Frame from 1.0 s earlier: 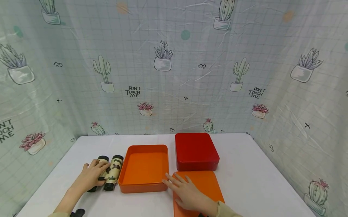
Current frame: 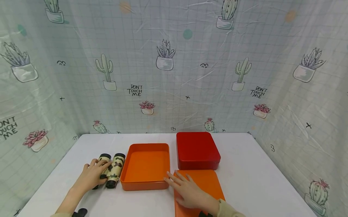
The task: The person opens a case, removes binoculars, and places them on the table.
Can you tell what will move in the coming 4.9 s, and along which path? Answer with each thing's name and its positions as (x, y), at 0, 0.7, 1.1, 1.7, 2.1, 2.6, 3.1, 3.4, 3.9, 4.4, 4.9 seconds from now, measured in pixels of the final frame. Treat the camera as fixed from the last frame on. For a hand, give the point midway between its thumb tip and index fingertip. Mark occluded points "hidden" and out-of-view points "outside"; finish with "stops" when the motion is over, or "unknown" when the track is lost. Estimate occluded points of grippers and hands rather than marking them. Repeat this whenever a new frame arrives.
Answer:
left hand: (108, 172) (107, 170) (111, 167) (124, 166) (140, 167) (158, 167) (167, 161) (170, 158) stops
right hand: (168, 190) (170, 191) (174, 191) (183, 187) (190, 182) (198, 175) (206, 168) (212, 163) (216, 158) (221, 156) (223, 155)

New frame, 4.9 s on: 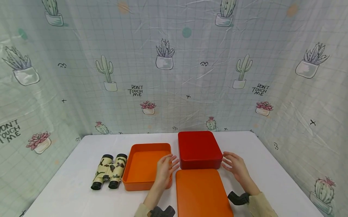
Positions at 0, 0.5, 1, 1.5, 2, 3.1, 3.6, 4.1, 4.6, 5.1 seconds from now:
left hand: (170, 156) (174, 157) (174, 158) (174, 158) (173, 157) (176, 157) (177, 156) (177, 156) (178, 156) (180, 156)

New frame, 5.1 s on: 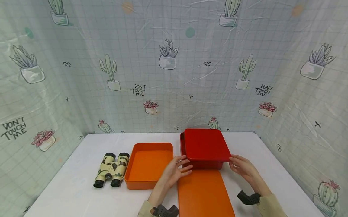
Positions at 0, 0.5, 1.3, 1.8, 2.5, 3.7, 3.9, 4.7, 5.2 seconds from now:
red square lid: (207, 144) (213, 146) (225, 150) (234, 154) (245, 159) (250, 165) (248, 164) (245, 161) (245, 162)
left hand: (182, 156) (188, 158) (199, 162) (207, 166) (219, 171) (227, 173) stops
right hand: (228, 156) (236, 159) (250, 165) (261, 170) (276, 175) (281, 177) (276, 173) unknown

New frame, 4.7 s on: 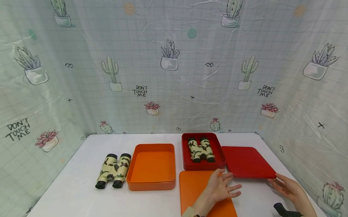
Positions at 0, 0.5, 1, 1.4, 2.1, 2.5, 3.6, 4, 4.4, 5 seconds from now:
left hand: (229, 173) (230, 173) (225, 170) (220, 166) (206, 161) (199, 162) (189, 167) (190, 169) stops

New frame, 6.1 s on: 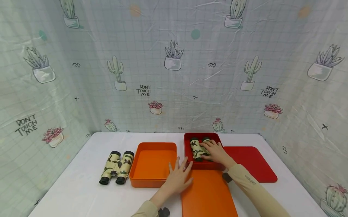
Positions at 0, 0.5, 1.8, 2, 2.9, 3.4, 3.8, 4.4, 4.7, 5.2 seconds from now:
camouflage binoculars: (203, 149) (203, 149) (203, 149) (203, 149) (208, 147) (211, 146) (212, 149) (219, 157) (222, 161) (231, 169)
right hand: (199, 151) (200, 152) (200, 151) (200, 151) (205, 149) (208, 148) (209, 151) (215, 160) (220, 164) (228, 172)

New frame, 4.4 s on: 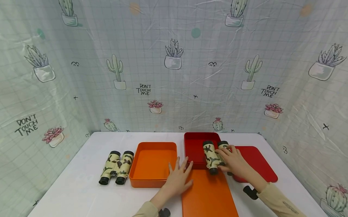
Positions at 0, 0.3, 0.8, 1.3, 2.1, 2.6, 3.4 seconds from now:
camouflage binoculars: (219, 157) (223, 161) (232, 169) (241, 177) (249, 188) (252, 195) (254, 198)
right hand: (216, 159) (220, 164) (229, 172) (238, 180) (247, 193) (250, 200) (253, 203)

